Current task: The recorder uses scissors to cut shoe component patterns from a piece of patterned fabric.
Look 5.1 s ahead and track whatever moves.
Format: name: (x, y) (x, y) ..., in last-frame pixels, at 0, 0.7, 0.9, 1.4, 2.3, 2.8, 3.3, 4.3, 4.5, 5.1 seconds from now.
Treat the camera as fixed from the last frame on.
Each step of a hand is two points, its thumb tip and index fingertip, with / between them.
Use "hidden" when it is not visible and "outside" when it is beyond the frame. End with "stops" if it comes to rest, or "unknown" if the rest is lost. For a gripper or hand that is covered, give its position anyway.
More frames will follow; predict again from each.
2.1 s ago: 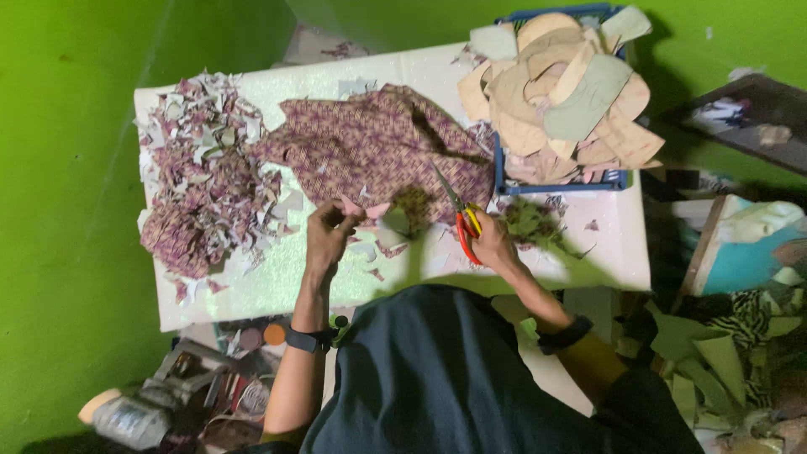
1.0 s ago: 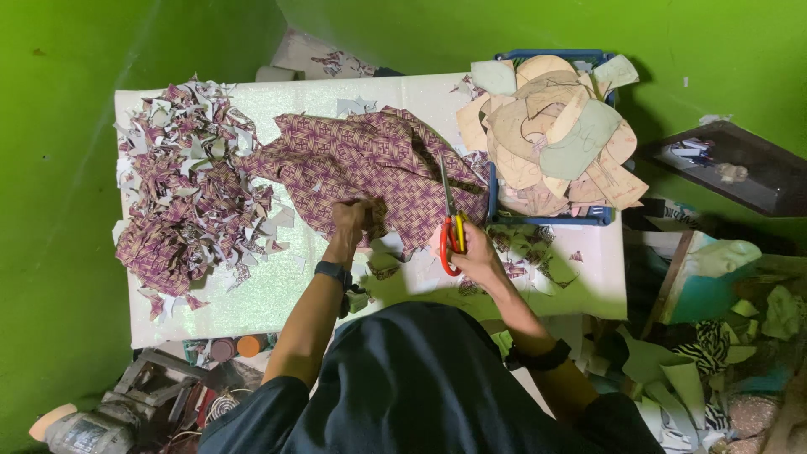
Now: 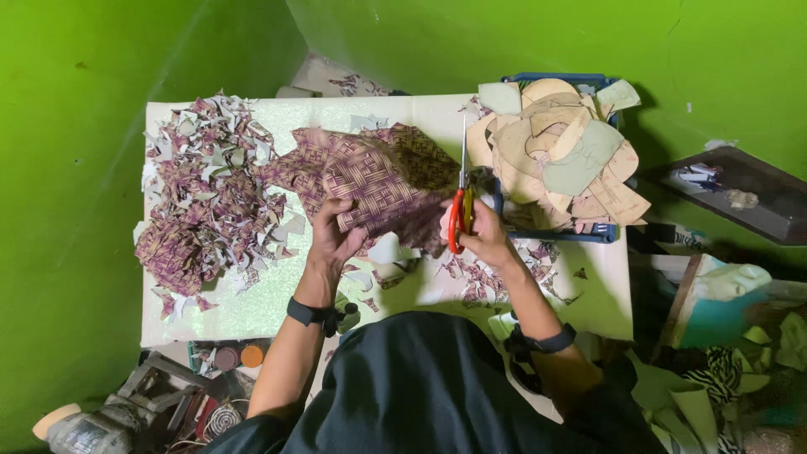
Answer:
red and yellow handled scissors: (462, 189) (486, 189) (518, 194) (500, 174) (495, 150) (427, 185) (416, 183) (427, 168) (421, 172) (406, 172)
purple patterned fabric sheet: (372, 183) (376, 205) (381, 201) (383, 206) (385, 196) (375, 194) (372, 187) (374, 186) (374, 181) (369, 181)
pink pattern template: (446, 224) hidden hidden hidden hidden hidden hidden (405, 203) (401, 199) (386, 188)
left hand: (348, 202)/(358, 186) (391, 245)/(404, 240) (331, 197)/(371, 202) (338, 209)/(337, 196) (366, 202)/(379, 202) (308, 196)/(390, 194) (360, 221)/(385, 198) (379, 196)/(389, 202) (374, 189)/(391, 195) (388, 196)/(388, 187)
right hand: (448, 234)/(447, 203) (457, 235)/(467, 204) (484, 243)/(494, 221) (488, 210)/(502, 199) (490, 191)/(487, 166) (435, 224)/(431, 203) (415, 226)/(415, 205) (413, 209)/(422, 191) (417, 202)/(426, 191) (415, 197)/(417, 180)

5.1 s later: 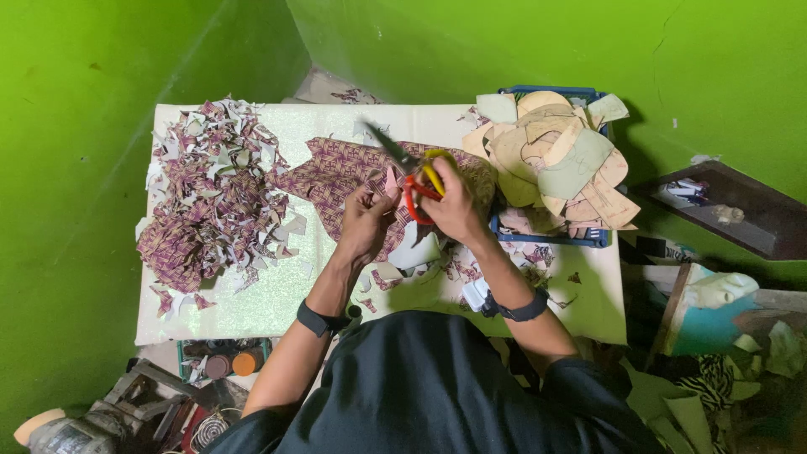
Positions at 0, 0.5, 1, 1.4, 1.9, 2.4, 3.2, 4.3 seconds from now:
red and yellow handled scissors: (411, 169) (443, 156) (462, 142) (463, 144) (457, 152) (462, 157) (460, 162) (453, 176)
purple patterned fabric sheet: (375, 179) (374, 169) (369, 170) (371, 168) (370, 169) (369, 168) (370, 167) (360, 159)
pink pattern template: (392, 184) (395, 156) (399, 171) (406, 180) (403, 184) (399, 183) (397, 182) (375, 167)
left hand: (393, 192)/(394, 184) (381, 161)/(378, 151) (390, 177)/(380, 160) (398, 176)/(400, 178) (402, 183)/(400, 187) (403, 187)/(400, 190) (404, 194)/(393, 188) (380, 175)/(369, 167)
right hand: (419, 193)/(422, 177) (432, 181)/(432, 186) (415, 169)/(441, 164) (417, 171)/(441, 167) (416, 171)/(436, 171) (420, 174)/(441, 173) (417, 177)/(442, 177) (427, 190)/(439, 193)

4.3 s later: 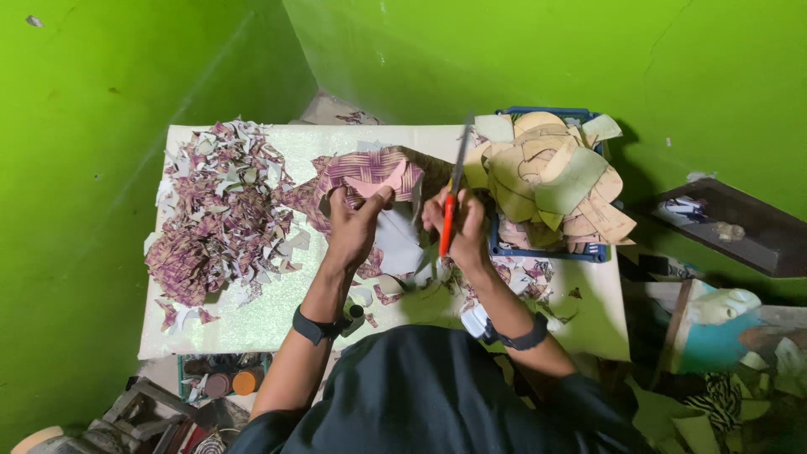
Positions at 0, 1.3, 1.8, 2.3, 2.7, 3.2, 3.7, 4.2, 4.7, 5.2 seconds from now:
red and yellow handled scissors: (454, 192) (404, 226) (404, 226) (400, 228) (398, 223) (400, 226) stops
purple patterned fabric sheet: (366, 177) (351, 168) stops
pink pattern template: (380, 184) (361, 178) (357, 177) (357, 175) (362, 178) (360, 177) (361, 180) (365, 184) stops
left hand: (384, 192)/(373, 185) (370, 181)/(368, 186) (365, 179)/(358, 185) (367, 175)/(368, 178) (374, 181)/(375, 205) (369, 179)/(369, 182) (369, 181)/(364, 185) (372, 187)/(374, 188) stops
right hand: (429, 205)/(440, 208) (399, 231)/(395, 251) (400, 232)/(401, 253) (394, 235)/(395, 252) (391, 231)/(394, 250) (395, 234)/(398, 257) (400, 235)/(402, 260) (408, 230)/(403, 257) stops

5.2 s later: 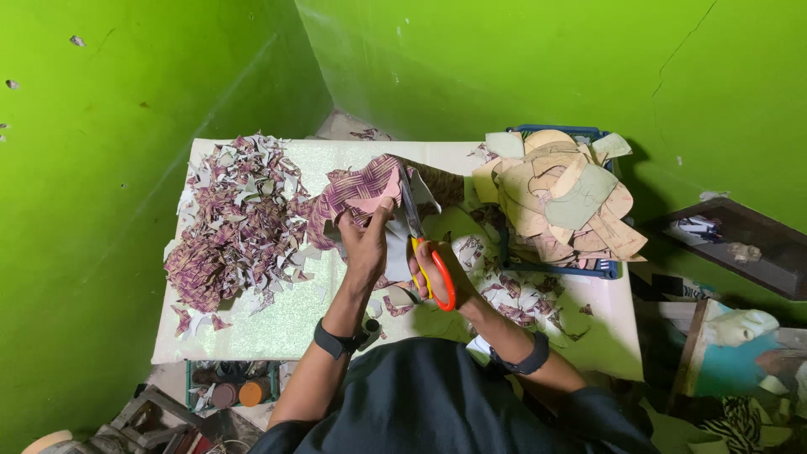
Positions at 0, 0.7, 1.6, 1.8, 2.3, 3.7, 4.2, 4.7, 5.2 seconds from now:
red and yellow handled scissors: (417, 237) (428, 243) (435, 247) (440, 249) (454, 261) (473, 294) stops
purple patterned fabric sheet: (366, 184) (372, 190) (374, 190) (373, 189) (375, 198) (385, 213) stops
pink pattern template: (382, 198) (390, 205) (386, 204) (387, 206) (381, 226) (398, 276) (397, 274) (399, 271) (410, 272)
left hand: (386, 201)/(384, 203) (395, 212)/(394, 214) (390, 210)/(380, 207) (389, 213)/(380, 204) (376, 232)/(366, 214) (393, 286)/(390, 259) (391, 286)/(390, 258) (395, 284)/(382, 259) (407, 286)/(396, 263)
right hand: (424, 245)/(416, 270) (436, 252)/(422, 273) (444, 261)/(443, 285) (455, 264)/(446, 285) (484, 281)/(462, 293) (505, 326)/(498, 309) (495, 320)/(502, 305) (497, 323)/(496, 299) (493, 320)/(490, 300)

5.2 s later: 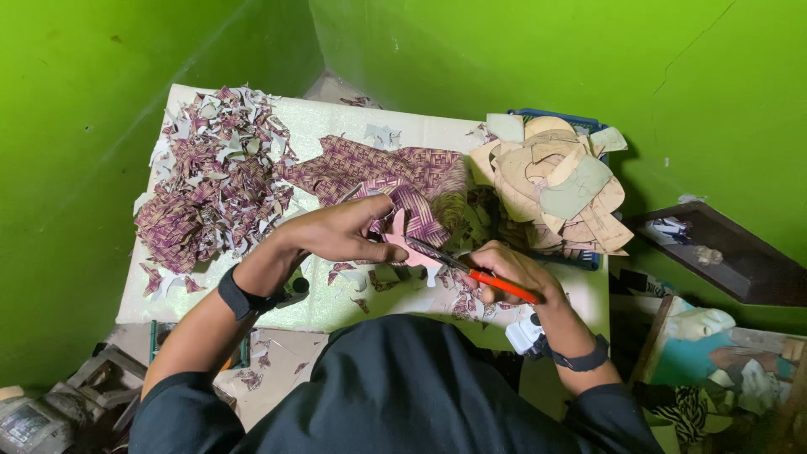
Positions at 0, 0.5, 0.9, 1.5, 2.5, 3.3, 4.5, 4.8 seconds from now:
pink pattern template: (405, 246) (411, 246) (422, 244) (431, 239) (434, 241) (429, 251) (401, 274) (390, 281)
left hand: (402, 259)/(391, 235) (409, 260)/(404, 236) (416, 258)/(401, 235) (429, 253)/(420, 236) (438, 253)/(435, 233) (425, 268)/(404, 250) (389, 289)/(399, 276) (382, 287)/(426, 263)
right hand: (485, 302)/(479, 283) (495, 302)/(485, 283) (495, 297)/(479, 281) (485, 290)/(452, 277) (455, 289)/(458, 285) (484, 295)/(457, 286) (504, 290)/(468, 284) (500, 291)/(475, 275)

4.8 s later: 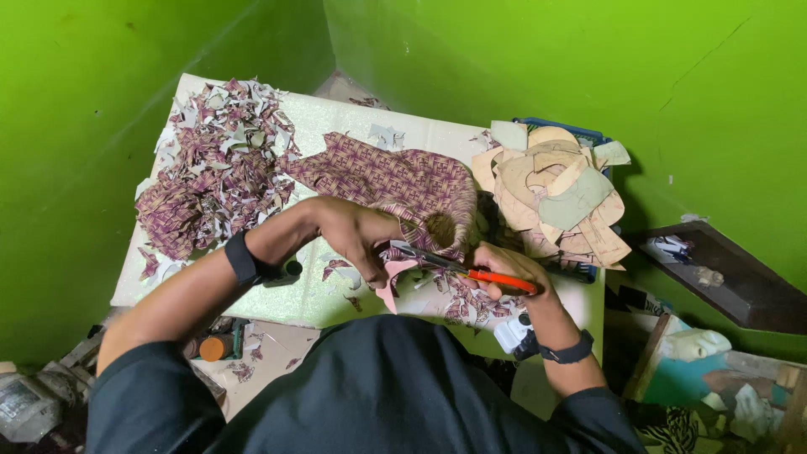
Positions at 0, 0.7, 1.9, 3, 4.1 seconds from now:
red and yellow handled scissors: (460, 267) (454, 256) (302, 228) (252, 233) (255, 227)
pink pattern template: (390, 280) (363, 275) (208, 231) (194, 237) (202, 226)
small patterned fabric cutout: hidden (371, 251) (186, 226) (192, 247) (203, 241)
left hand: (381, 286)/(427, 265) (356, 279)/(417, 259) (178, 249)/(178, 195) (185, 255)/(194, 238) (200, 249)/(203, 240)
right hand: (499, 297)/(475, 280) (472, 275)/(463, 272) (255, 238)/(274, 237) (215, 237)/(224, 237) (217, 229)/(232, 229)

